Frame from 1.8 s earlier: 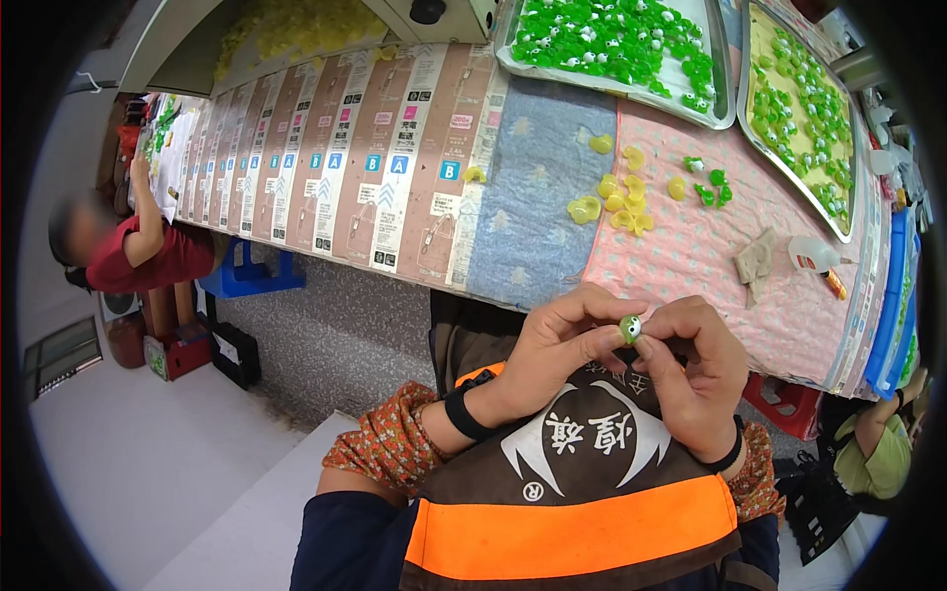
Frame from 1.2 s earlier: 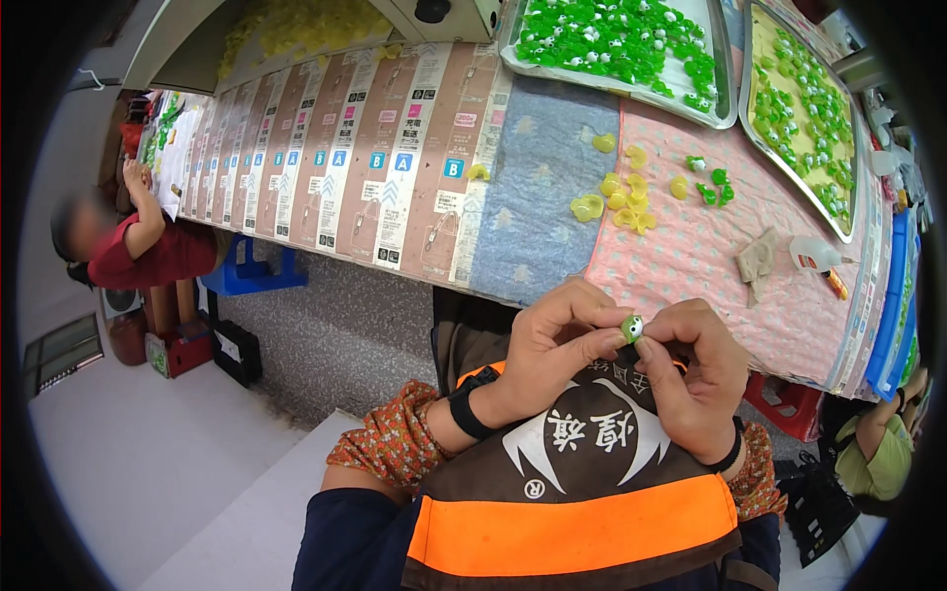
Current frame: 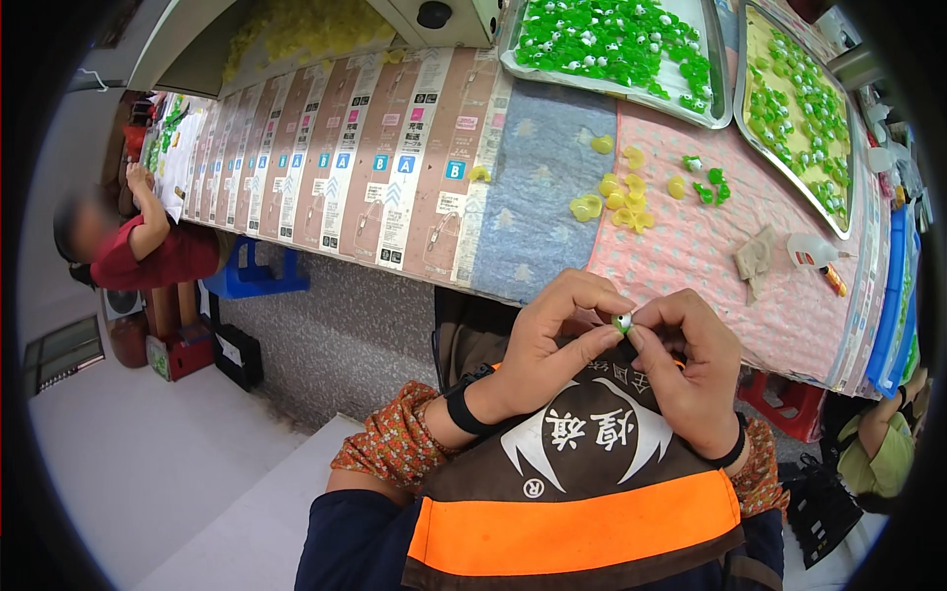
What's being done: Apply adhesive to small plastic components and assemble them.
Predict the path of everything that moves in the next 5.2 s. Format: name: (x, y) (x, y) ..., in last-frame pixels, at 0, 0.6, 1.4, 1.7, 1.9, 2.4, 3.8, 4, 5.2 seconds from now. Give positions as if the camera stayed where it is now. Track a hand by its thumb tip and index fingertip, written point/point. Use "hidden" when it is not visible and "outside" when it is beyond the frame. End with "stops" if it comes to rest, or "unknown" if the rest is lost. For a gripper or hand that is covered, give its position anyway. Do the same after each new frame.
green and white plastic toy with yellow shell: (623, 324) (623, 316) (626, 340) (625, 346) (626, 348) (625, 350) (620, 338) (620, 337) (612, 328)
left hand: (613, 331)/(621, 303) (603, 310)/(612, 308) (610, 333)/(608, 329) (609, 337)/(605, 337) (612, 340)/(605, 339) (611, 343)/(605, 342) (605, 339)/(600, 331) (606, 340)/(603, 329) (595, 323)/(601, 316)
right hand: (643, 334)/(646, 324) (641, 330)/(642, 312) (632, 352)/(646, 348) (632, 356)/(645, 355) (633, 358)/(645, 357) (632, 360)/(644, 359) (625, 351)/(637, 346) (625, 349)/(639, 345) (625, 341)/(632, 331)

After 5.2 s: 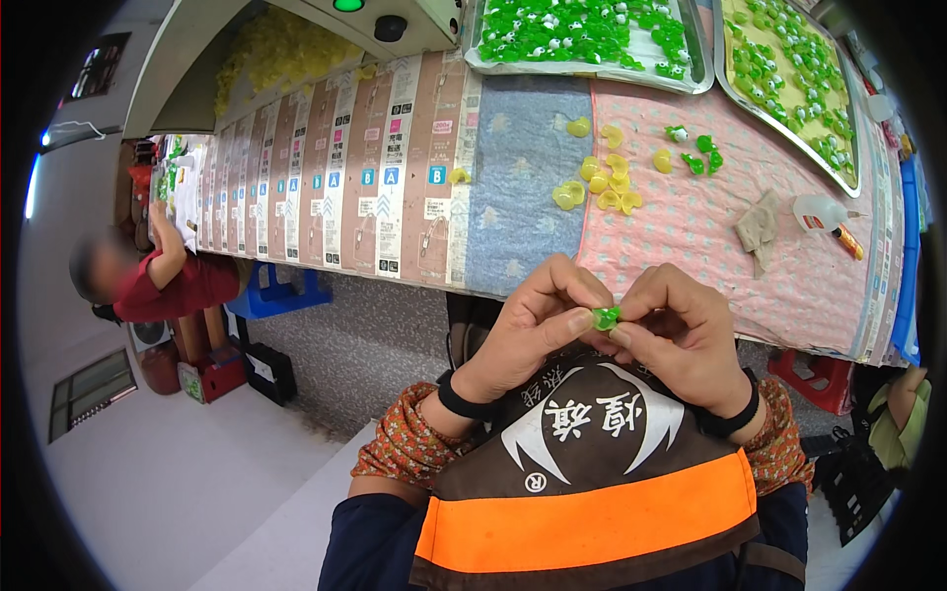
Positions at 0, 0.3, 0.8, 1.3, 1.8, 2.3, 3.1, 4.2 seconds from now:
left hand: (585, 314)/(592, 306) (579, 308)/(591, 294) (578, 305)/(590, 292) (590, 318)/(591, 262) (590, 323)/(602, 279) (595, 327)/(607, 285) (600, 331)/(611, 276) (591, 311)/(608, 271)

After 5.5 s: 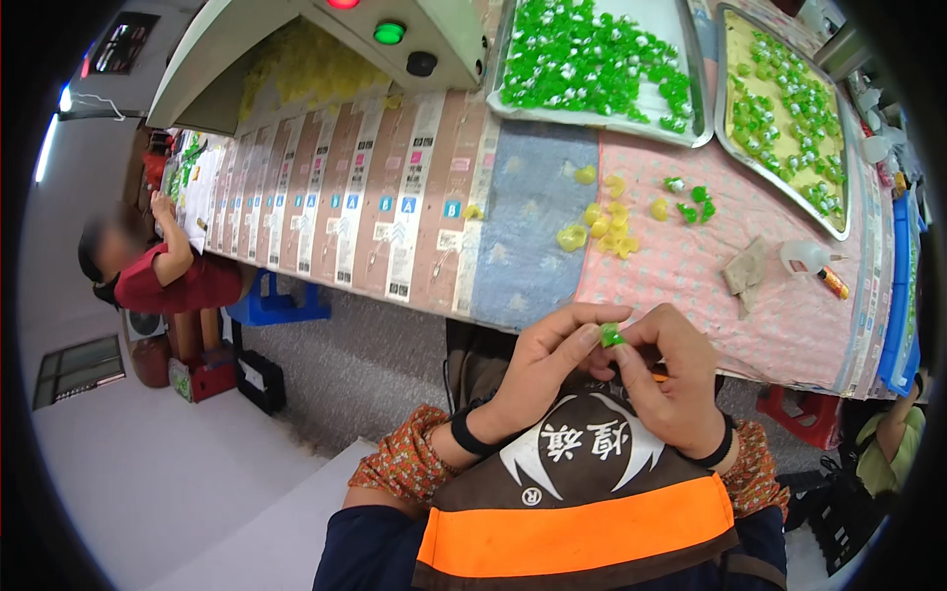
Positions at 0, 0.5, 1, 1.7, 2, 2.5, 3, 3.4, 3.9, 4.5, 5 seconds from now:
green and white plastic toy with yellow shell: (611, 335) (743, 212) hidden hidden hidden hidden hidden hidden hidden hidden hidden
white glue bottle: (805, 257) hidden hidden (800, 257) (799, 259) (776, 304) (740, 317) (751, 305) (736, 329) (695, 334) (686, 332)
small yellow plastic shell: (658, 210) (658, 210) (658, 210) (658, 210) (658, 210) hidden hidden hidden (643, 339) (606, 343) (573, 330)
left hand: (594, 331)/(619, 310) (587, 338)/(605, 305) (522, 306)/(542, 294) (566, 240)/(560, 232) (622, 222)/(614, 214) (648, 219)/(661, 201) (633, 222)/(639, 205) (648, 272)/(663, 259) (623, 352)/(636, 339) (593, 355)/(604, 324) (568, 336)/(575, 317)
right hand: (623, 350)/(631, 346) (751, 233)/(756, 232) (766, 171)/(782, 179) (797, 268)/(812, 250) (792, 268)/(799, 248) (747, 317)/(758, 284) (689, 327)/(702, 296) (685, 301)/(701, 283) (651, 338)/(670, 316) (616, 346)/(638, 318) (621, 340)/(648, 302)

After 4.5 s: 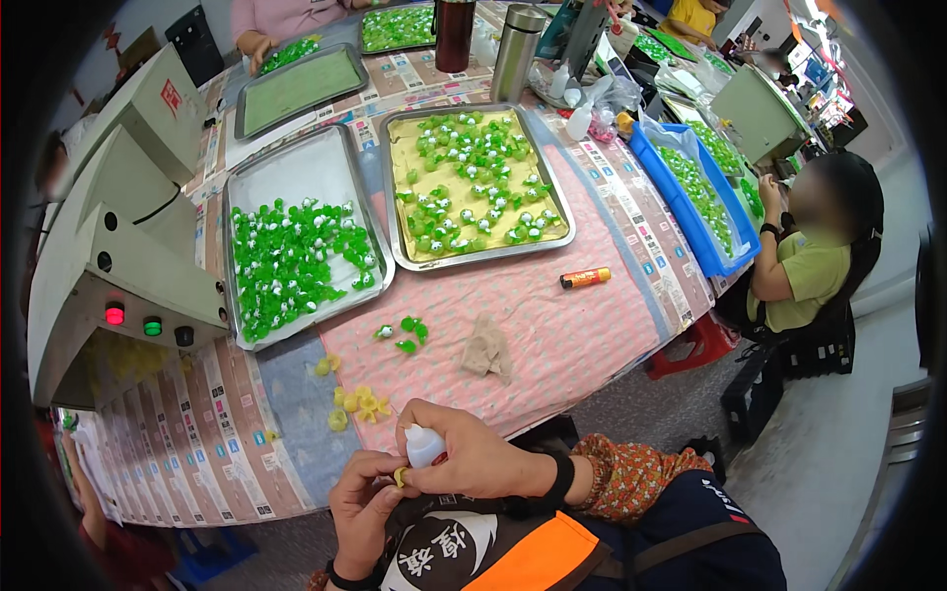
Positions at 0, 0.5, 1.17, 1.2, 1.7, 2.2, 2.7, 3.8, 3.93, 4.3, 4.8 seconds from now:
white glue bottle: (425, 446) (425, 447) (417, 462) (421, 460) (454, 482) (450, 493) (456, 479) (412, 458) (418, 442) (421, 431) (423, 436)
small yellow plastic shell: (401, 476) (378, 479) (364, 493) (368, 489) (385, 470) (395, 471) (383, 477) (411, 479) (412, 467) (414, 460) (419, 484)
left hand: (401, 488)/(398, 461) (373, 485)/(376, 467) (353, 504)/(361, 483) (358, 496)/(369, 475) (367, 485)/(378, 454) (376, 485)/(386, 455) (379, 478)/(385, 446) (414, 487)/(391, 439) (410, 484)/(391, 445) (409, 479)/(398, 451) (383, 475)/(390, 458)
right hand: (401, 476)/(406, 448) (407, 468)/(409, 430) (423, 482)/(400, 430) (427, 484)/(406, 431) (448, 500)/(431, 464) (445, 506)/(426, 483) (450, 493)/(435, 457) (412, 472)/(398, 445) (410, 460)/(404, 430) (403, 451)/(410, 421) (410, 459)/(414, 424)

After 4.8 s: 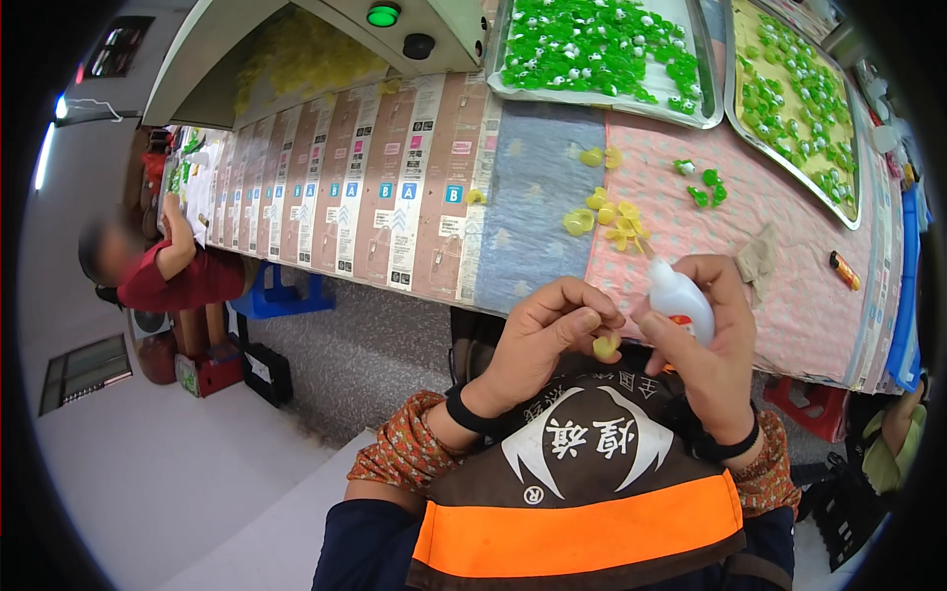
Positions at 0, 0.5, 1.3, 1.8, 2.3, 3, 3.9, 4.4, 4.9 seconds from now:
white glue bottle: (679, 303) (705, 292) (680, 231) (667, 227) (713, 232) (729, 245) (701, 292) (692, 299) (715, 395)
small yellow plastic shell: (605, 346) (565, 271) (485, 147) stops
small yellow plastic shell: hidden hidden hidden (639, 249) (642, 248) (663, 254) (646, 320) (628, 321) (601, 328)
left hand: (591, 315)/(606, 299) (618, 345)/(628, 356) (601, 253)/(611, 240) (615, 276)/(621, 250) (636, 262)/(637, 233) (652, 256)/(653, 245) (634, 329)/(651, 295) (615, 326)/(629, 301) (589, 335)/(599, 312)
right hand: (650, 318)/(673, 283) (679, 298)/(697, 262) (664, 237)/(681, 208) (654, 239)/(668, 204) (681, 233)/(706, 212) (699, 245)/(720, 229) (667, 304)/(693, 270) (656, 314)/(681, 275) (681, 412)/(712, 355)

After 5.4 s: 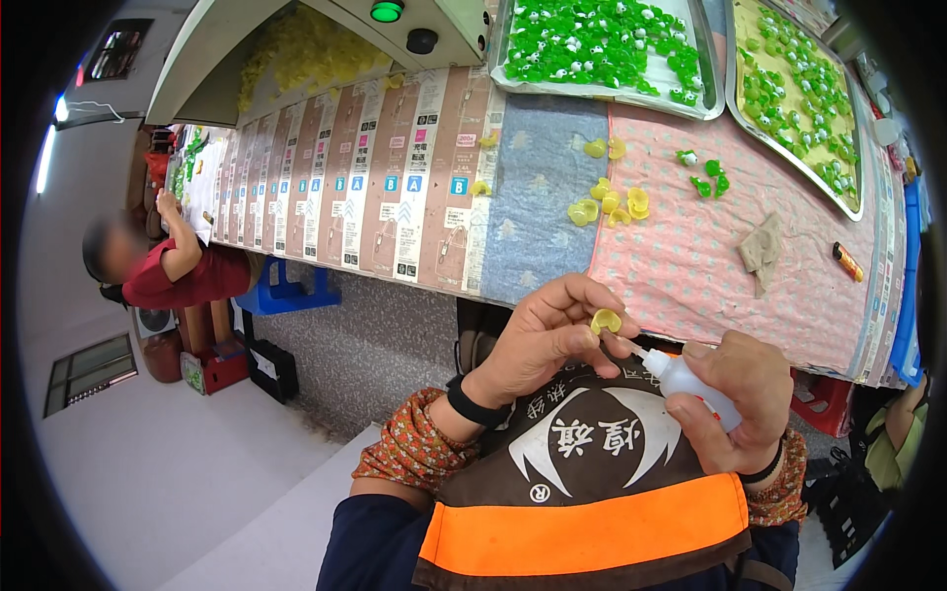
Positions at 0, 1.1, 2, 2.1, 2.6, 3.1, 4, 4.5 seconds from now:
white glue bottle: (695, 390) (690, 370) (684, 368) (684, 368) (695, 378) (707, 345) (631, 316) (673, 282)
small yellow plastic shell: (605, 322) (603, 313) (597, 311) (598, 310) (592, 312) (589, 310) (613, 310) (626, 311)
left hand: (594, 329)/(603, 306) (592, 316)/(606, 302) (594, 327)/(595, 297) (593, 321)/(599, 297) (569, 307)/(593, 294) (568, 281)/(611, 269) (576, 263)/(618, 259) (611, 301)/(626, 275)
right hand: (663, 403)/(689, 358) (663, 378)/(686, 342) unknown

